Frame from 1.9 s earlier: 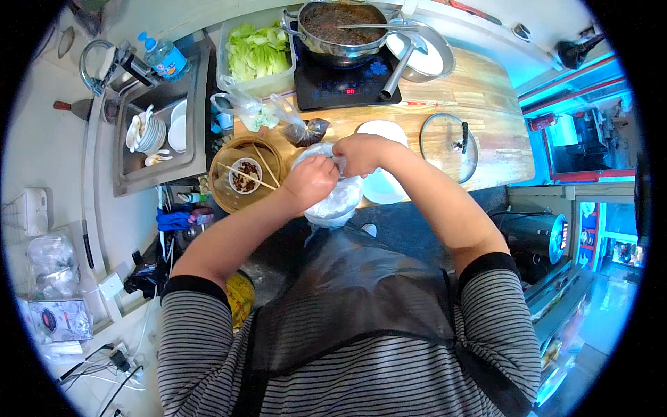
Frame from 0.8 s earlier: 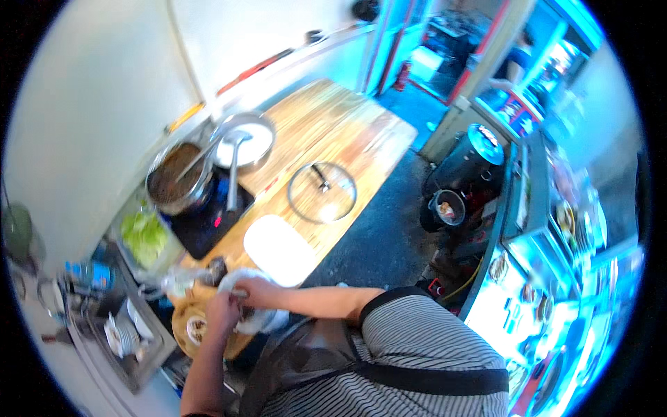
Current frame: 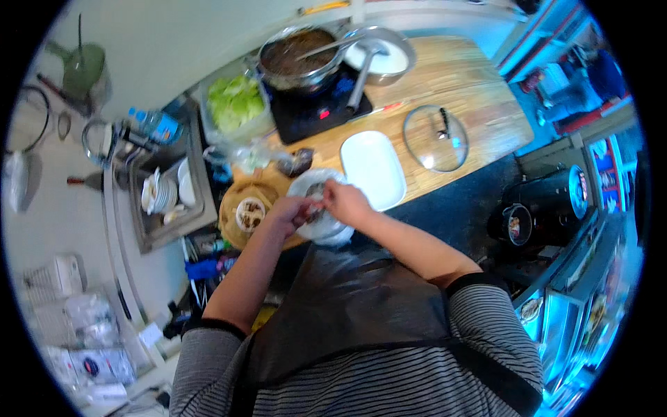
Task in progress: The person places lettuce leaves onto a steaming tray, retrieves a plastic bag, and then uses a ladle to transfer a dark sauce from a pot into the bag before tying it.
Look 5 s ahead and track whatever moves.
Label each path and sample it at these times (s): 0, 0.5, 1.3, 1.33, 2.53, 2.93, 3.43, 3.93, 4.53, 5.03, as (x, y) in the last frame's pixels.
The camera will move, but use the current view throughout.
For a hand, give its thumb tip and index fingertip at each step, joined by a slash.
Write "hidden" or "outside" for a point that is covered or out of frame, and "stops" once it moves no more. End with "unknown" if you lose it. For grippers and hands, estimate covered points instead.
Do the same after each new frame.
clear plastic bag of dark sauce: (316, 198) (321, 192) (320, 193) (320, 193) (311, 196) (313, 197) (312, 197) (320, 202) (331, 206) (330, 211)
left hand: (310, 200)/(311, 204) (310, 198)/(324, 198) (321, 200)/(325, 205) (322, 201)/(325, 206) (317, 209)/(318, 215) (312, 211)/(316, 216) (317, 216)/(319, 221) (298, 193)/(303, 196) (290, 150)/(287, 152) (295, 157)/(293, 156)
right hand: (320, 203)/(326, 194) (325, 204)/(329, 209) (323, 209)/(334, 204) (324, 209)/(334, 204) (323, 212)/(319, 210) (326, 207)/(316, 202) (324, 207)/(323, 207) (333, 203)/(332, 201) (337, 203)/(344, 206) (335, 207)/(343, 212)

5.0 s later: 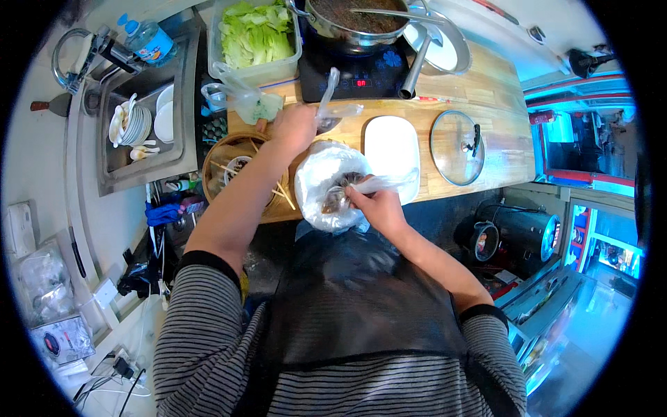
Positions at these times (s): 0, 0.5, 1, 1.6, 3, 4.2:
clear plastic bag of dark sauce: (342, 194) (336, 199) (338, 187) (331, 193) (328, 185) (332, 182)
clear plastic bag of dark sauce: (323, 121) (345, 174) (337, 176) (322, 185) hidden hidden
left hand: (316, 118)/(311, 115) (339, 178)/(344, 167) (350, 201)/(355, 177) (330, 220)/(329, 202) (315, 228)/(321, 220) (302, 197)/(307, 197)
right hand: (349, 192)/(355, 199) (345, 197)/(345, 196) (339, 150)/(340, 146) (334, 164)/(332, 153) (351, 201)/(352, 199) (369, 153)/(364, 151)

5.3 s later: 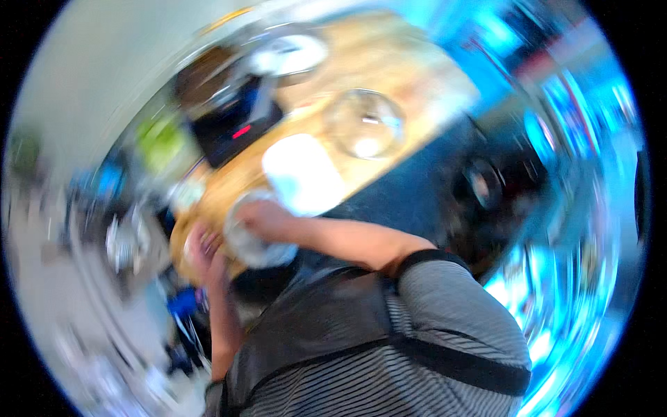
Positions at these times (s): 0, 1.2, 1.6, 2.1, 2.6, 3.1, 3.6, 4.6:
clear plastic bag of dark sauce: (248, 221) (486, 312) (501, 319) stops
bowl covered in white plastic: (258, 229) (268, 225) (257, 224) (240, 196) stops
glass pot lid: (364, 123) (364, 123) (364, 123) (364, 123) (384, 103) (200, 79) (187, 82) hidden
crumpled beige cloth: hidden (513, 272) (513, 272) (513, 272) (513, 272) (513, 272) (513, 272) (498, 264)
left hand: (230, 247)/(211, 220) (302, 242)/(295, 231) (271, 243)/(270, 232) (310, 177)/(298, 158) (362, 86)/(358, 86) (173, 64)/(171, 68) (212, 44)/(204, 42) (517, 159)/(511, 161)
right hand: (250, 225)/(248, 223) (488, 324)/(491, 327) (541, 298)/(543, 302) (490, 240)/(491, 239) (474, 224)/(474, 223) (458, 225)/(457, 224) (457, 245)/(456, 248) (508, 272)/(506, 263)

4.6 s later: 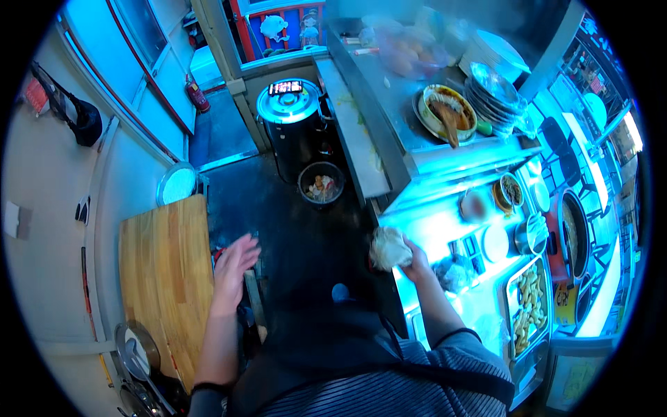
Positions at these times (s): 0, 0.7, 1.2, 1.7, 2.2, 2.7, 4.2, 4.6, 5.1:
bowl covered in white plastic: outside outside outside outside outside outside outside outside (287, 372)
crumpled beige cloth: (389, 249) (405, 293) (408, 251) (424, 245) stops
clear plastic clamshell box: (425, 325) (425, 325) (425, 325) (439, 322) (437, 325) (270, 351) outside outside hidden
metal steamer drawer tray: (351, 125) (368, 133) (385, 124) stops
left hand: (240, 244)/(249, 236) (355, 103)/(356, 113) (374, 224)/(384, 213) (384, 260)/(386, 253) (349, 314)/(353, 306) (240, 394)/(227, 350) outside outside outside
right hand: (406, 239)/(395, 234) (431, 282)/(414, 263) (431, 252)/(427, 239) (450, 332)/(454, 339) (455, 325)/(457, 329) (281, 336)/(281, 332) (208, 394)/(206, 381) (216, 411)/(209, 405) (321, 364)/(320, 349)

